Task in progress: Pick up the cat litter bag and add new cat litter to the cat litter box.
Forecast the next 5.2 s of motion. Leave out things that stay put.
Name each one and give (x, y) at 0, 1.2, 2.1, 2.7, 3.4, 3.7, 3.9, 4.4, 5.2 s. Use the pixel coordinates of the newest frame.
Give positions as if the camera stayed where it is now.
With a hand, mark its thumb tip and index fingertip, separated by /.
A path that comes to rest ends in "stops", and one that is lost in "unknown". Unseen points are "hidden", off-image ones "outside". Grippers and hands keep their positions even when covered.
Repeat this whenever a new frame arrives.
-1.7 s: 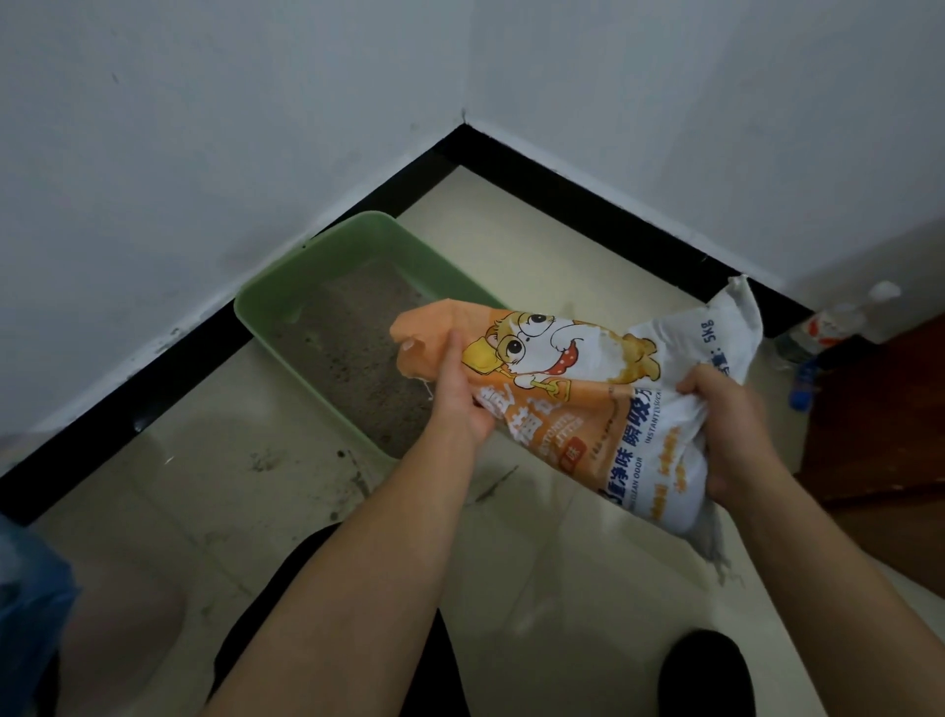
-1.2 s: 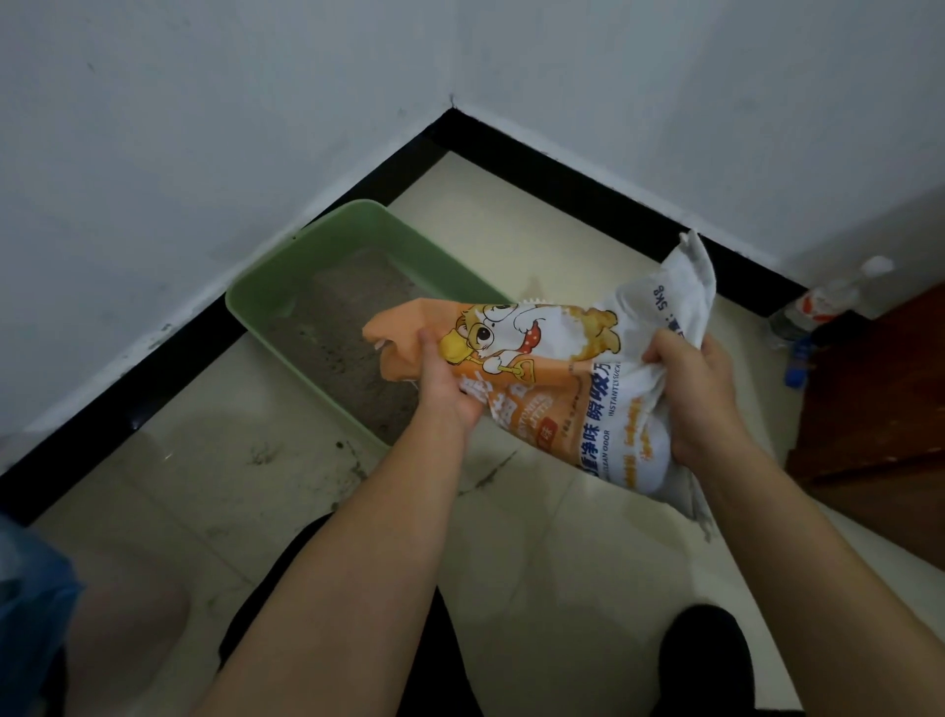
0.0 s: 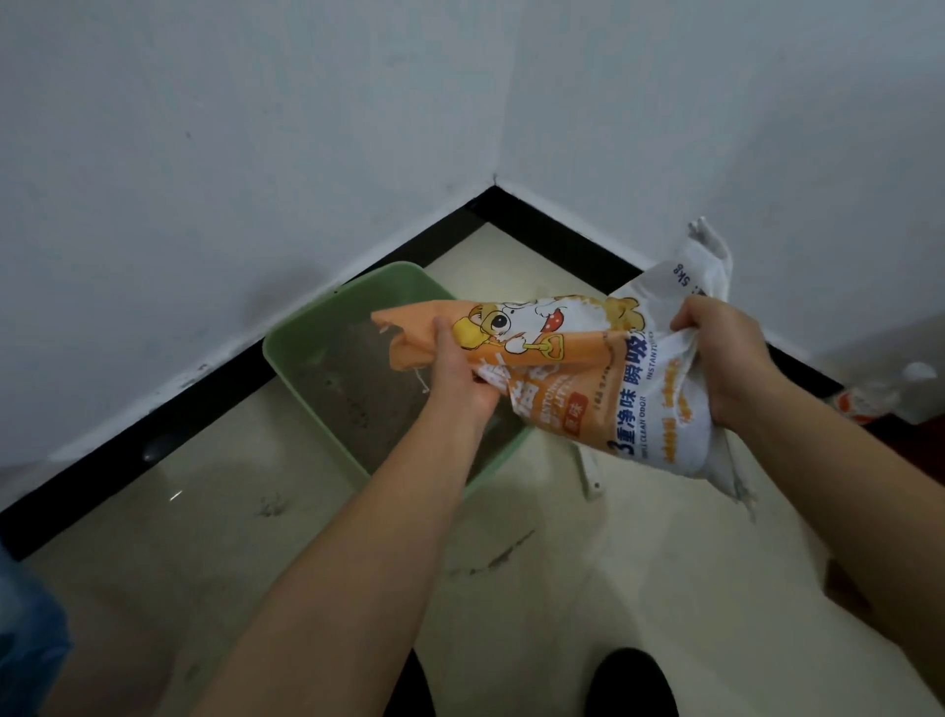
orange and white cat litter bag: (579, 370) (571, 342) (547, 341) (562, 360) (583, 343) (600, 339) (599, 336) (586, 331) (554, 328)
left hand: (454, 312)/(492, 330) (451, 308)/(487, 324) (448, 301)/(473, 318) (482, 316)/(512, 329) (501, 311)/(524, 321) (515, 309)/(534, 321) (518, 312)/(538, 324) (504, 304)/(522, 316) (483, 303)/(494, 321)
right hand: (670, 328)/(660, 317) (649, 293)/(645, 287) (621, 286)/(614, 281) (637, 302)/(631, 293) (666, 291)/(664, 280) (683, 289)/(683, 279) (684, 285)/(680, 274) (671, 274)/(666, 269) (637, 272)/(631, 265)

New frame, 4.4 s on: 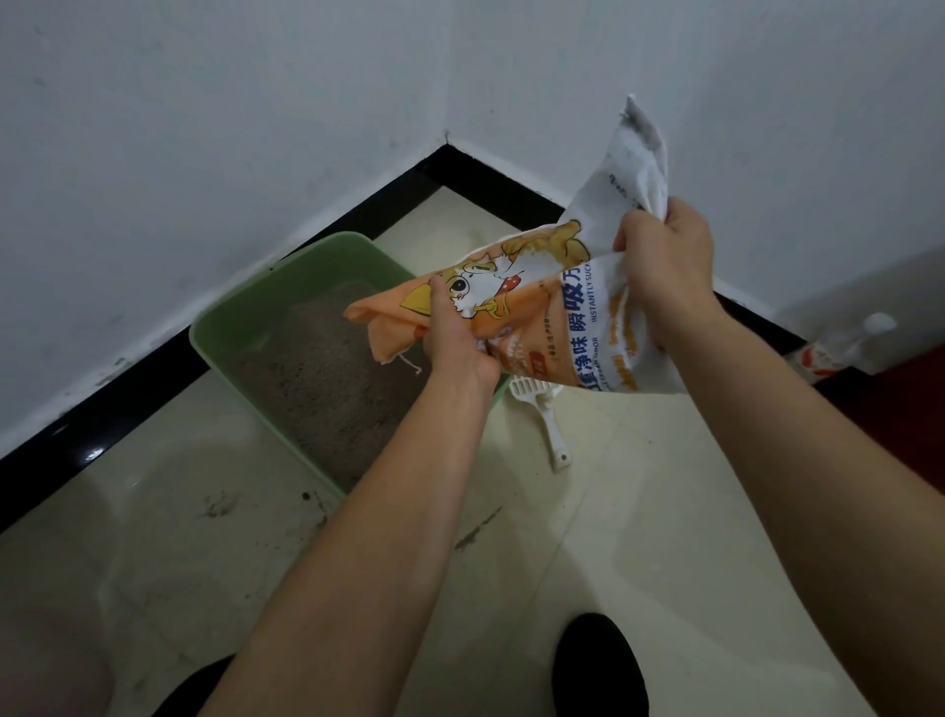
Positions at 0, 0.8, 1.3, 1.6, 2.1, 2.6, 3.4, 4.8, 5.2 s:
orange and white cat litter bag: (539, 300) (503, 299) (462, 291) (463, 291) (480, 298) (484, 286) (495, 291) (479, 352) (481, 352)
left hand: (451, 274)/(473, 287) (425, 274)/(441, 293) (387, 268)/(405, 290) (389, 268)/(401, 287) (411, 274)/(417, 293) (420, 272)/(419, 285) (436, 275)/(435, 287) (450, 284)/(422, 279) (475, 299)/(457, 289)
right hand: (625, 231)/(620, 226) (588, 230)/(581, 224) (533, 218)/(531, 216) (541, 218)/(541, 219) (561, 229)/(560, 228) (564, 219)/(564, 220) (576, 225)/(572, 223) (563, 366)/(560, 360) (547, 310)/(592, 275)

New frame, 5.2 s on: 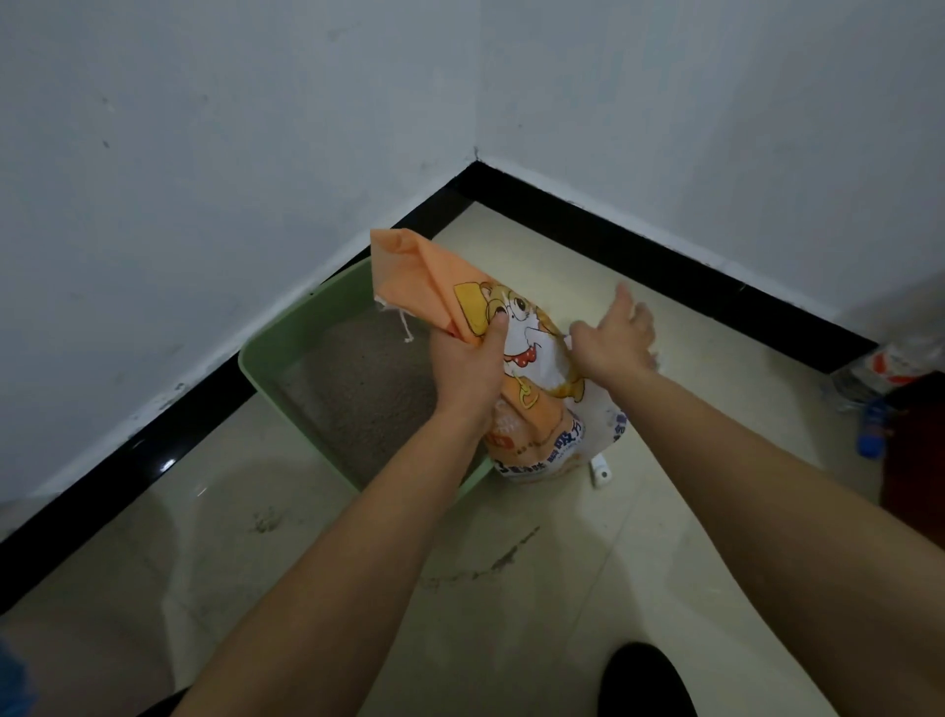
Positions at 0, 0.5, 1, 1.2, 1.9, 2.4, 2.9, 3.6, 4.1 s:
orange and white cat litter bag: (509, 370) (513, 374) (558, 354) (573, 355) (598, 344) (608, 310) hidden hidden hidden
left hand: (501, 317)/(484, 307) (491, 306)/(505, 321) (517, 320)/(519, 316) (545, 324)/(545, 321) (541, 310)/(550, 313) (509, 336)/(521, 363) unknown
right hand: (578, 324)/(625, 286) (528, 298)/(521, 316) (639, 303)/(623, 318) (654, 236)/(608, 264) (701, 262)/(681, 276) (701, 273)/(699, 310) unknown

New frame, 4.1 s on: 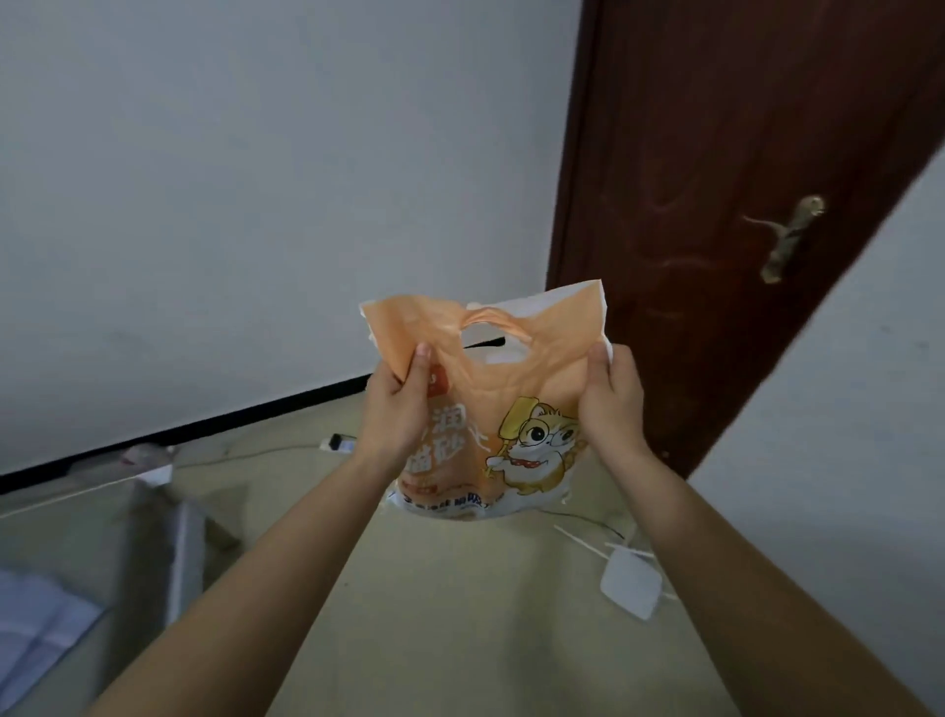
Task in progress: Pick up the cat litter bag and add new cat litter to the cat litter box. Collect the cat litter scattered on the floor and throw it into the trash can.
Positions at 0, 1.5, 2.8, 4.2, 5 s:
orange and white cat litter bag: (490, 407) (182, 330) (210, 307) hidden hidden
left hand: (423, 341)/(446, 361) (155, 347)/(166, 355) (201, 287)/(189, 276) (570, 620)/(654, 575) unknown
right hand: (602, 343)/(585, 354) (232, 335)/(230, 336) (250, 276)/(262, 266) outside unknown

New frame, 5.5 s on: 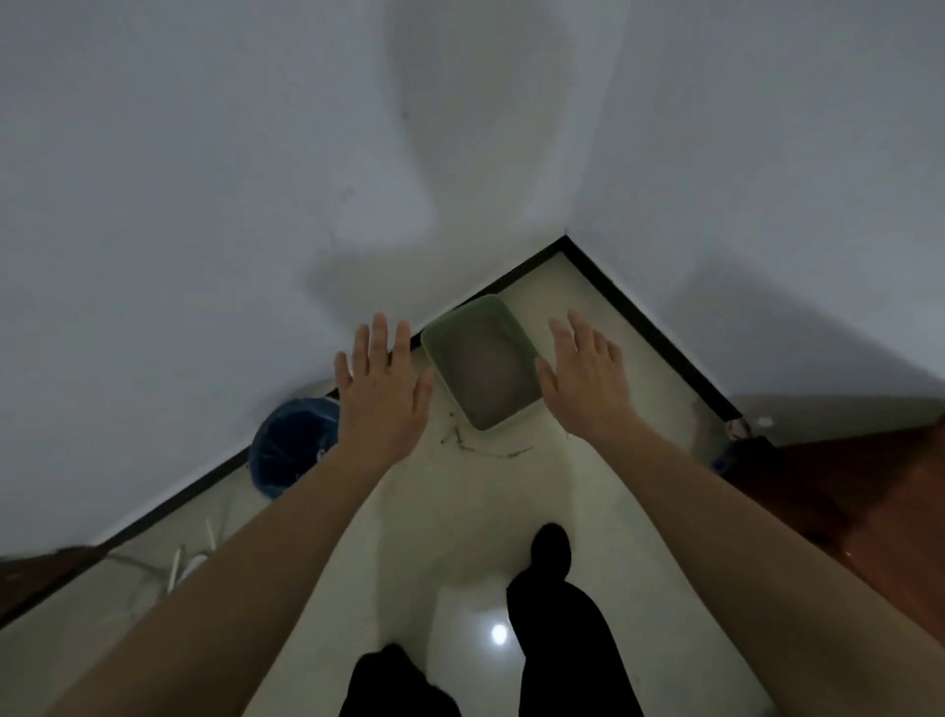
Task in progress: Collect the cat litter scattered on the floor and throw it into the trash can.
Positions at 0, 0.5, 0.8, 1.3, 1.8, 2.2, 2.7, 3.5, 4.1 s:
left hand: (426, 366)/(398, 322) (443, 458)/(429, 438) (438, 470)/(426, 453) (427, 422)/(416, 407) (416, 454)/(403, 440) (413, 463)/(390, 455) (433, 414)/(422, 398) (406, 456)/(393, 439) (434, 444)/(422, 427)
right hand: (541, 358)/(560, 322) (497, 448)/(506, 429) (475, 461)/(494, 448) (474, 423)/(478, 427) (461, 421)/(464, 423) (444, 414)/(449, 395) (468, 450)/(466, 437) (454, 451)/(471, 429) (462, 433)/(468, 413)

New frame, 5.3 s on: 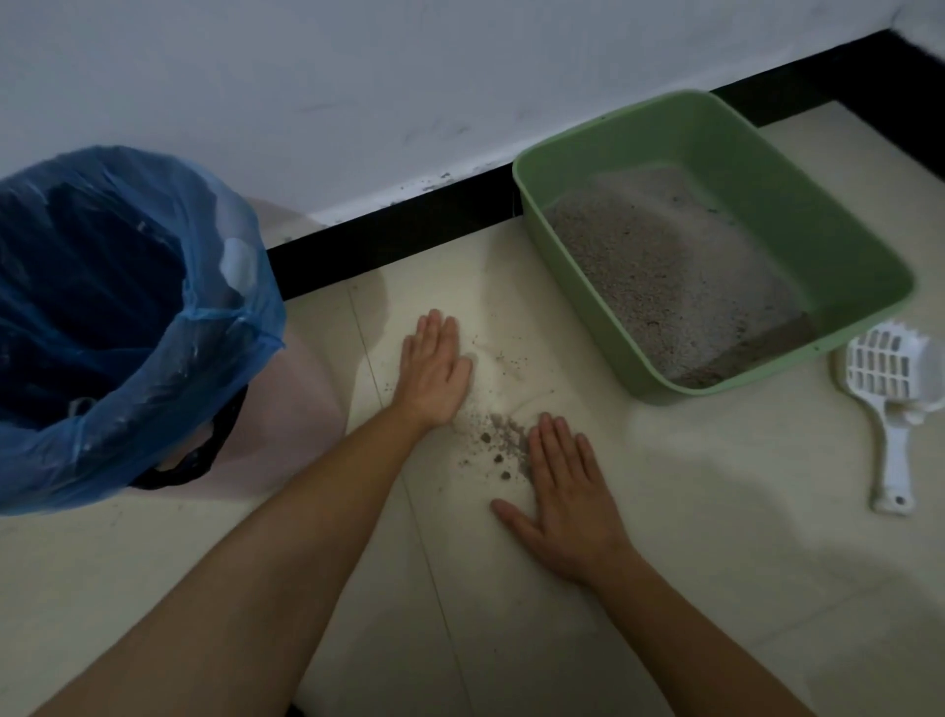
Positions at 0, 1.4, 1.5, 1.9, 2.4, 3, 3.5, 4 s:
loose gray cat litter granules: (502, 439) (506, 453) (469, 451) (512, 450) (532, 466) (527, 473) (517, 464) (521, 472)
left hand: (462, 353)/(449, 316) (407, 459)/(396, 412) (386, 447)/(372, 406) (439, 399)/(421, 363) (449, 474)/(427, 428) (500, 475)/(474, 426) (417, 480)/(395, 443) (475, 495)/(483, 443)
right hand: (498, 495)/(537, 426) (498, 394)/(504, 346) (479, 429)/(474, 377) (591, 482)/(613, 425) (546, 509)/(590, 447) (551, 507)/(607, 427) (497, 473)/(512, 397) (546, 511)/(560, 437)

